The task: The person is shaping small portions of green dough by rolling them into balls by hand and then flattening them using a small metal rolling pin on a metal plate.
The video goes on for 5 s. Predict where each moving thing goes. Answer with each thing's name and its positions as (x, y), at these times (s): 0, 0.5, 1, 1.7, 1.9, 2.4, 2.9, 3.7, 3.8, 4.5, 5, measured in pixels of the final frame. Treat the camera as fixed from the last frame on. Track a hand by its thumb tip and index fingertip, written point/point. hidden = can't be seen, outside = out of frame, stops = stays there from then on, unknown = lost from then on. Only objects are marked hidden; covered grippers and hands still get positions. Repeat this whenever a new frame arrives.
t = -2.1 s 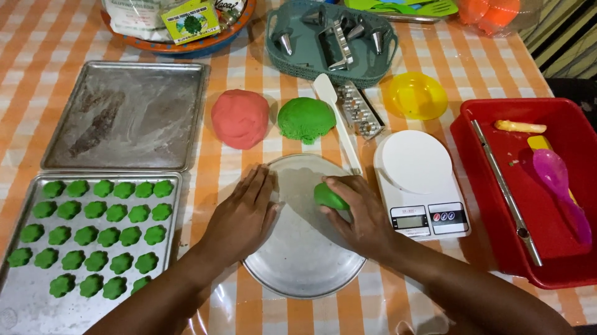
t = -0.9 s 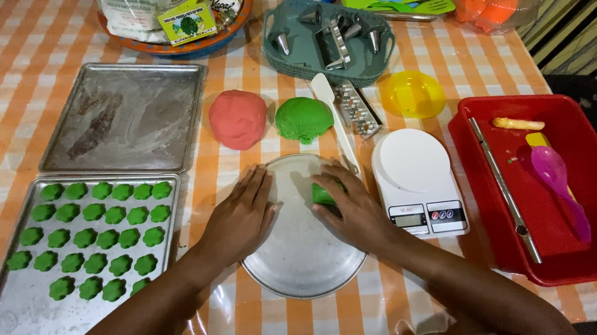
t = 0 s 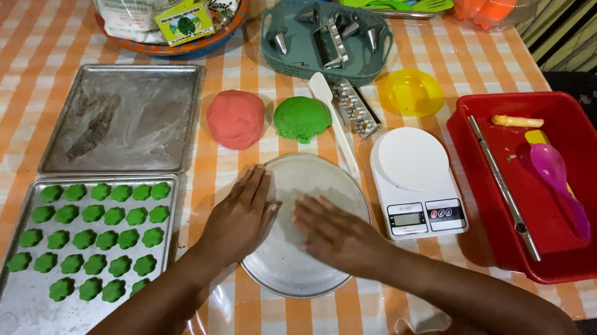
small piece of green dough: (304, 201) (294, 205) (293, 203) (310, 192) (285, 210) (289, 206) (307, 202) (306, 196) (309, 193) (288, 206) (291, 197)
right hand: (299, 252)/(288, 222) (293, 264)/(285, 225) (294, 248)/(285, 214) (306, 226)/(313, 171) (299, 253)/(285, 225) (296, 246)/(286, 213) (304, 222)/(297, 208) (304, 227)/(304, 188) (304, 230)/(307, 180) (297, 255)/(287, 225) (294, 263)/(286, 217)

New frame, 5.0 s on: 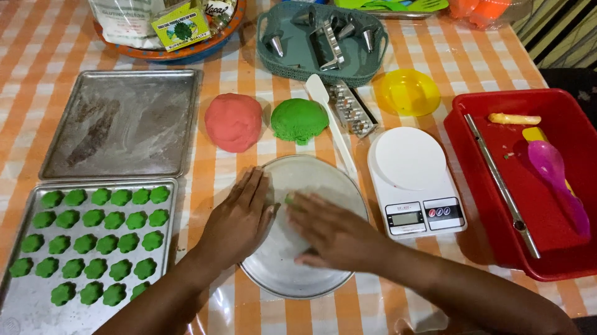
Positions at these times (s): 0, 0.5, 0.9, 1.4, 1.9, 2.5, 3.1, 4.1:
small piece of green dough: (289, 199) (291, 201) (297, 190) (314, 185) (312, 202) (303, 196) (294, 199) (305, 195)
right hand: (293, 265)/(284, 219) (292, 278)/(286, 220) (302, 250)/(299, 190) (313, 204)/(313, 172) (308, 224)/(295, 199) (304, 224)/(293, 190) (300, 248)/(296, 194) (307, 230)/(308, 178)

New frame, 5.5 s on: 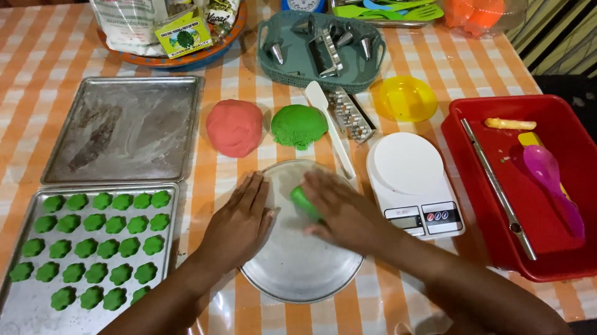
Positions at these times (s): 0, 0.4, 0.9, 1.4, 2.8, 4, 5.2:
small piece of green dough: (304, 201) (301, 201) (312, 193) (307, 196) (296, 207) (300, 199) (283, 211)
right hand: (303, 237)/(300, 183) (302, 238)/(301, 186) (308, 203)/(304, 174) (301, 209)/(291, 182) (296, 235)/(290, 199) (303, 228)/(308, 185) (285, 283)/(284, 222)

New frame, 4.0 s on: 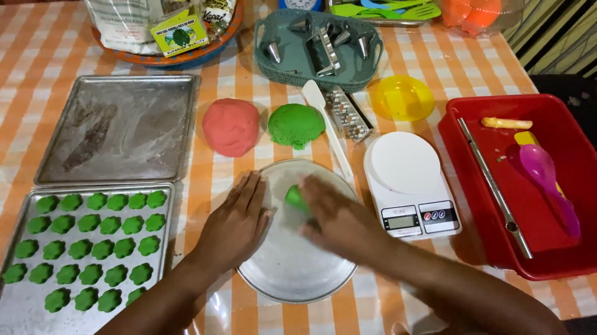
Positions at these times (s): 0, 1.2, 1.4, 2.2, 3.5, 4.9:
small piece of green dough: (297, 198) (280, 211) (304, 190) (287, 195) hidden (300, 195)
right hand: (300, 228)/(305, 185) (282, 283)/(281, 222) (303, 214)/(309, 168) (292, 220)/(291, 194) (280, 266)/(276, 216) (297, 213)/(286, 182)

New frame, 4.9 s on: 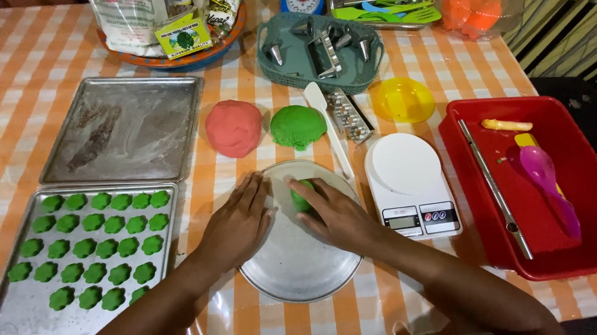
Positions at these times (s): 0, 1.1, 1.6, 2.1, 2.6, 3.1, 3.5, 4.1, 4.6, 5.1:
small piece of green dough: (301, 195) (306, 195) (313, 196) (312, 207) (301, 208) (289, 210) (286, 211) (296, 205) (292, 199) (306, 199)
right hand: (298, 214)/(287, 183) (303, 206)/(292, 176) (306, 207)/(310, 178) (314, 213)/(300, 189) (294, 241)/(285, 214) (294, 247)/(287, 223) (291, 253)/(284, 221) (293, 233)/(295, 203) (293, 233)/(294, 206) (298, 213)/(305, 182)

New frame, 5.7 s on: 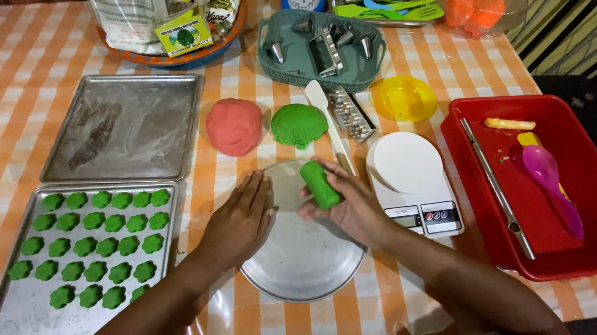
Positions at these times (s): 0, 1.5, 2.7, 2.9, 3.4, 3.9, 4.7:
small piece of green dough: (319, 184) (316, 194) (319, 201) (318, 202) (312, 195) (311, 192) (316, 193)
right hand: (330, 174)/(312, 162) (305, 206)/(313, 175) (316, 215)/(309, 172) (313, 210)/(308, 177) (303, 207)/(298, 174) (307, 204)/(293, 176) (309, 199)/(302, 173)

